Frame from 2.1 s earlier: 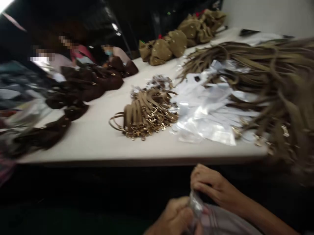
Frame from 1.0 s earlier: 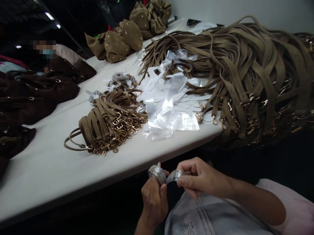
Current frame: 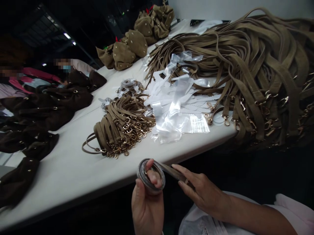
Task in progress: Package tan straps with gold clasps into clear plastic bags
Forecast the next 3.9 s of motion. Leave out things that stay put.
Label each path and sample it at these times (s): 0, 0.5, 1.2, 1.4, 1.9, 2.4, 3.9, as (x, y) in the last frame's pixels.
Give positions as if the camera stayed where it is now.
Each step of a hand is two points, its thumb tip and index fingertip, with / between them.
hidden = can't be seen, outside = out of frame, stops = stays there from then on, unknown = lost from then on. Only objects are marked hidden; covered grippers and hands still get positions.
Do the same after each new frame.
tan strap in clear plastic sleeve: (151, 176) (151, 168) (177, 181) (184, 188) (182, 197) (181, 206) (168, 178)
left hand: (139, 180)/(146, 166) (150, 168)/(149, 157) (185, 191)/(181, 177) (191, 203)/(190, 187) (185, 218)/(195, 200) (185, 224)/(195, 219) (177, 183)/(174, 176)
right hand: (180, 184)/(171, 168) (171, 182)/(171, 191) (184, 168)/(173, 158) (181, 157)/(176, 153) (185, 163)/(176, 161) (201, 183)/(191, 174) (184, 186)/(185, 189)

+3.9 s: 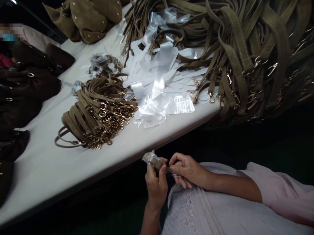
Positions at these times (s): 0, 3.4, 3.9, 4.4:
white serrated plastic tie: hidden hidden (170, 63) (207, 141)
right hand: (168, 166)/(171, 167) (175, 83)/(172, 78) (170, 69)/(170, 66) (207, 146)/(200, 147)

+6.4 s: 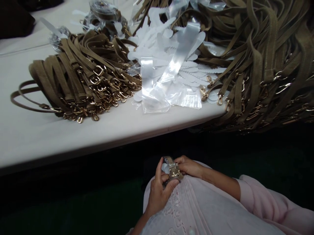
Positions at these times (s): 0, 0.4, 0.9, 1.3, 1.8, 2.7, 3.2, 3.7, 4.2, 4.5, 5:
tan strap in clear plastic sleeve: (171, 170) (170, 160) (183, 147) (185, 145) (185, 146) (190, 146) (191, 146) (190, 148) (192, 149) (191, 148) (188, 148)
white serrated plastic tie: (166, 168) (167, 159) (191, 157) (193, 155) (196, 161) (197, 154) (194, 153) (193, 152) (194, 153) (192, 152) (190, 152)
left hand: (174, 178)/(160, 158) (173, 166)/(165, 152) (187, 151)/(189, 144) (188, 148)/(183, 141) (186, 144)/(184, 146) (189, 151)/(193, 150) (188, 151)/(193, 150) (186, 149)/(190, 149) (188, 149)/(191, 150) (188, 151)/(190, 152) (186, 147)/(185, 148)
right hand: (172, 170)/(173, 172) (179, 174)/(170, 167) (190, 150)/(187, 153) (192, 147)/(189, 150) (192, 149)/(189, 153) (201, 153)/(198, 151) (196, 155)/(191, 152) (198, 149)/(192, 146) (200, 152)/(193, 153) (190, 148)/(191, 153) (189, 149)/(187, 149)

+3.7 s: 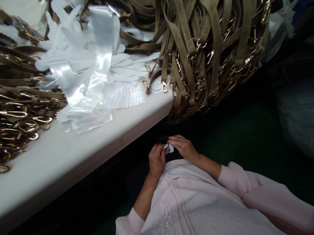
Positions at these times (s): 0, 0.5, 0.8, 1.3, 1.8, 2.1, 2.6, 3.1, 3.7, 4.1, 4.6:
white serrated plastic tie: (170, 148) (170, 149) (168, 149) (166, 149) (166, 151) (166, 153) (164, 150) (165, 149) (164, 149) stops
left hand: (162, 148)/(166, 146) (164, 147)/(167, 147) (164, 149)/(167, 149) (160, 146)/(161, 146) (160, 147)/(162, 148) (161, 148)/(163, 148) (161, 147)/(161, 144) (161, 148)/(163, 149) (156, 144)/(157, 145) (164, 148)/(165, 150) (158, 147)/(156, 149)
right hand: (172, 144)/(167, 142) (174, 147)/(169, 149) (164, 146)/(168, 150) (164, 146)/(163, 148) (164, 147)/(162, 145) (165, 146)/(164, 147) (165, 146)/(164, 148) (167, 149)/(169, 153) stops

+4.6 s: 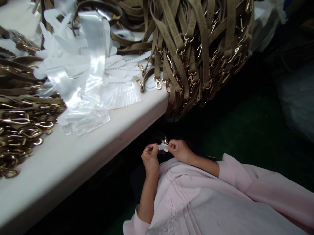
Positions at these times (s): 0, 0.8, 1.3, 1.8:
tan strap in clear plastic sleeve: (161, 142) (161, 148) (156, 149) (162, 162)
white serrated plastic tie: (163, 148) (162, 149) (159, 153) (173, 164)
left hand: (158, 145)/(157, 147) (157, 148)/(156, 152) (154, 152)/(154, 158) (197, 179)/(201, 176)
right hand: (168, 147)/(170, 151) (163, 146)/(166, 152) (161, 149)/(165, 153) (168, 141)/(163, 152)

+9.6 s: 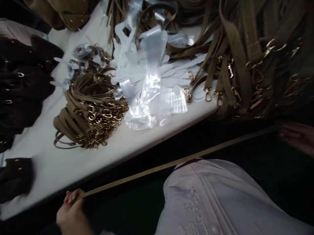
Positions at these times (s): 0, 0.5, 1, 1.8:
tan strap with gold clasp: (182, 161) (202, 150) (179, 162) (169, 148)

